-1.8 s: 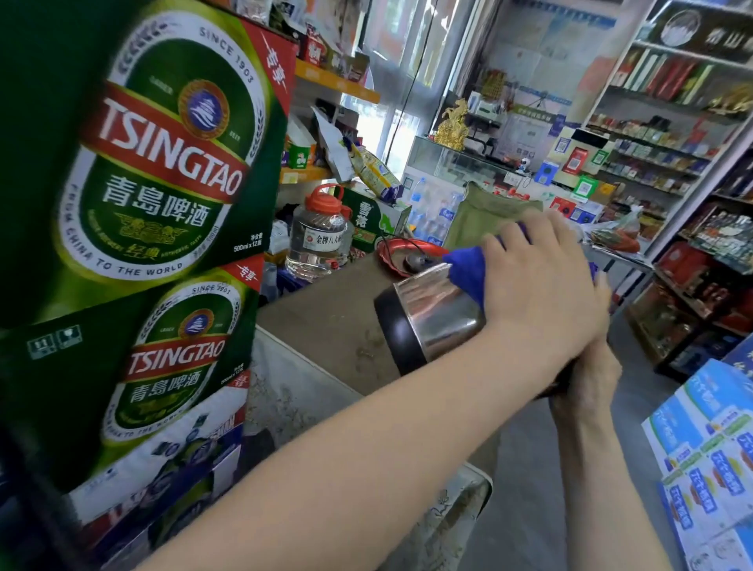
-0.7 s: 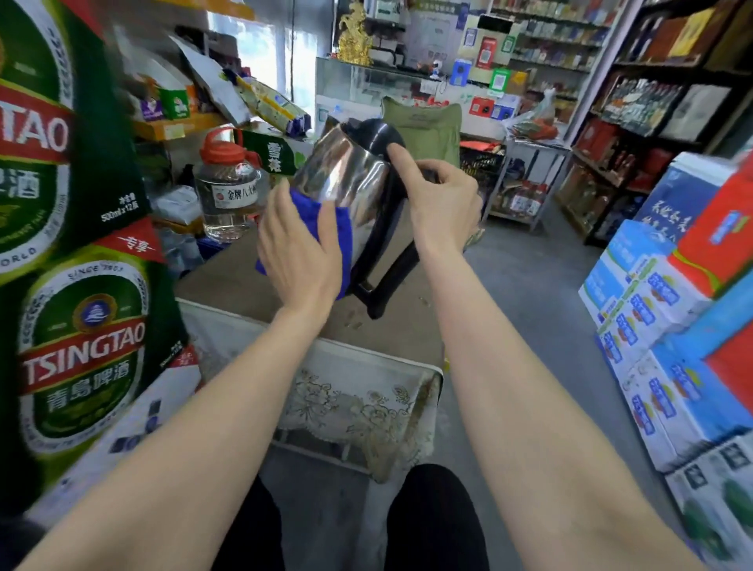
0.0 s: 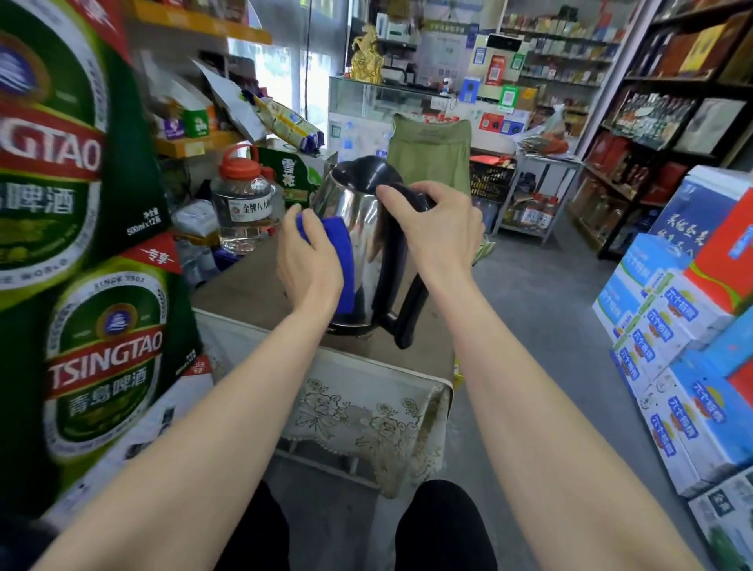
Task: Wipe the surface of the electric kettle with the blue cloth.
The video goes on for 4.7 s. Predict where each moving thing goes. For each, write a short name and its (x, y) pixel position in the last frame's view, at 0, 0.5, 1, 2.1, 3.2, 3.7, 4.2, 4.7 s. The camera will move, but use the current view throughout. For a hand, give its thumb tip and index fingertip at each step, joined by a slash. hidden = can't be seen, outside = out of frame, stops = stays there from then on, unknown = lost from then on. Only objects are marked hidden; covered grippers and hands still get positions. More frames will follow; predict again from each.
stainless steel electric kettle: (365, 244) (365, 241) (369, 274) (363, 276) (347, 226) (369, 221) (334, 197) (355, 174)
blue cloth: (339, 257) (349, 274) (349, 284) (465, 254) (386, 201) (432, 220) (416, 183) (417, 241)
left hand: (302, 212)/(300, 207) (332, 239)/(307, 224) (323, 227)/(330, 232) (349, 217)/(356, 247) (273, 160)/(306, 203) (256, 145)/(285, 187) (228, 171)/(243, 192) (237, 160)/(264, 179)
right hand: (385, 179)/(401, 189) (385, 187)/(403, 194) (389, 218)/(416, 224) (493, 227)/(486, 212) (348, 230)/(361, 192) (445, 197)/(428, 203) (430, 164)/(422, 156) (432, 220)/(421, 219)

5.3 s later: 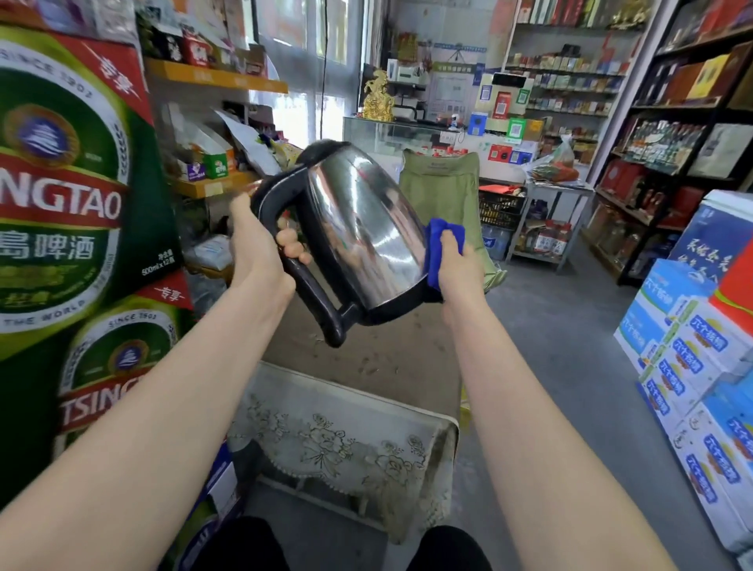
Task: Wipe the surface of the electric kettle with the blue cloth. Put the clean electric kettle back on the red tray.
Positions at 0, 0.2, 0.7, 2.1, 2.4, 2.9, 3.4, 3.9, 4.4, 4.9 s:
stainless steel electric kettle: (356, 235) (361, 271) (375, 238) (429, 196) (395, 186) (375, 199) (380, 197) (378, 197) (376, 199) (374, 201)
blue cloth: (440, 250) (431, 313) (417, 345) stops
left hand: (255, 191)/(277, 222) (271, 218)/(293, 252) (319, 189)/(333, 214) (419, 172)/(416, 176) (389, 164)/(387, 163) (373, 174)/(368, 178) (383, 173)/(374, 179) (373, 174)/(364, 178) (373, 179)/(368, 178) (368, 183)/(356, 184)
right hand: (446, 233)/(441, 235) (430, 289)/(427, 294) (417, 216)/(402, 222) (465, 190)/(438, 170) (427, 183)/(401, 166) (402, 191)/(376, 182) (398, 188)/(377, 175) (397, 186)/(379, 174) (397, 188)/(376, 179) (400, 196)/(382, 189)

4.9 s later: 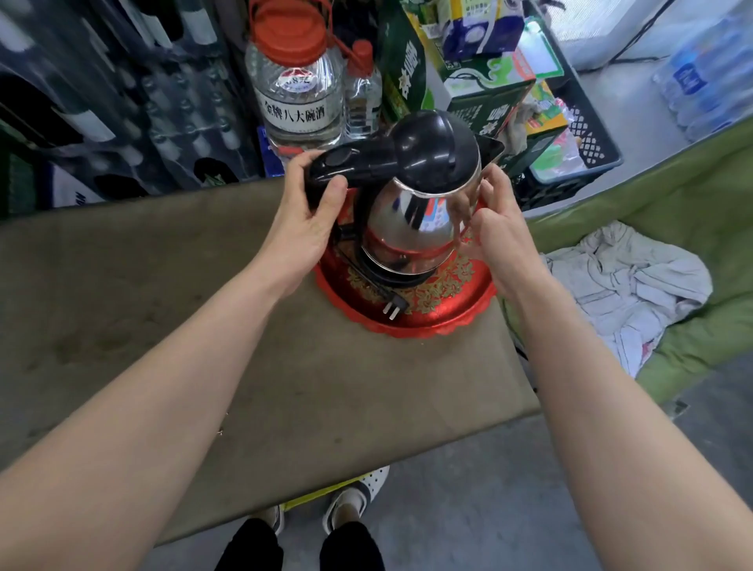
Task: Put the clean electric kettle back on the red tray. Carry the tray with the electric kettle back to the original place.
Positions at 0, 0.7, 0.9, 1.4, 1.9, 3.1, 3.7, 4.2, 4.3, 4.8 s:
stainless steel electric kettle: (418, 194) (416, 188) (419, 186) (406, 200) (417, 191) (86, 401) hidden hidden hidden hidden
round red tray: (407, 259) (407, 259) (407, 259) (407, 259) (407, 259) (154, 510) hidden hidden hidden hidden
black kettle base with power cord: (398, 274) (398, 274) (398, 274) (398, 274) (398, 274) (148, 546) hidden hidden hidden hidden
left hand: (343, 176)/(332, 154) (346, 165)/(336, 144) (349, 155)/(340, 126) (336, 166)/(328, 146) (321, 178)/(308, 154) outside unknown
right hand: (477, 229)/(462, 180) (478, 231)/(461, 181) (475, 226)/(461, 178) (464, 243)/(450, 195) (498, 244)/(499, 203) (324, 398)/(320, 370) outside unknown

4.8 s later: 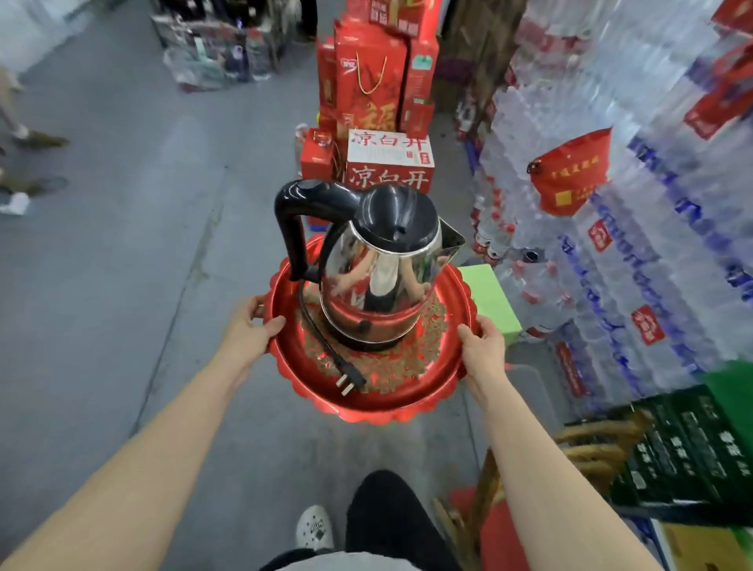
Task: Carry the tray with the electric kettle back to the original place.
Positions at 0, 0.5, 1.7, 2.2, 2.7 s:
stainless steel electric kettle: (379, 261) (351, 127) (372, 98) (390, 132) (387, 141)
round red tray: (373, 330) (348, 166) (355, 102) (378, 133) (380, 142)
black kettle base with power cord: (368, 343) (345, 173) (348, 101) (370, 132) (370, 141)
left hand: (282, 318)/(277, 299) (285, 169)/(280, 160) (333, 95)/(338, 89) (361, 125)/(366, 123) (364, 132)/(370, 129)
right hand: (460, 330)/(456, 324) (413, 178)/(410, 172) (383, 136)/(385, 131) (390, 164)/(392, 159) (387, 172)/(389, 172)

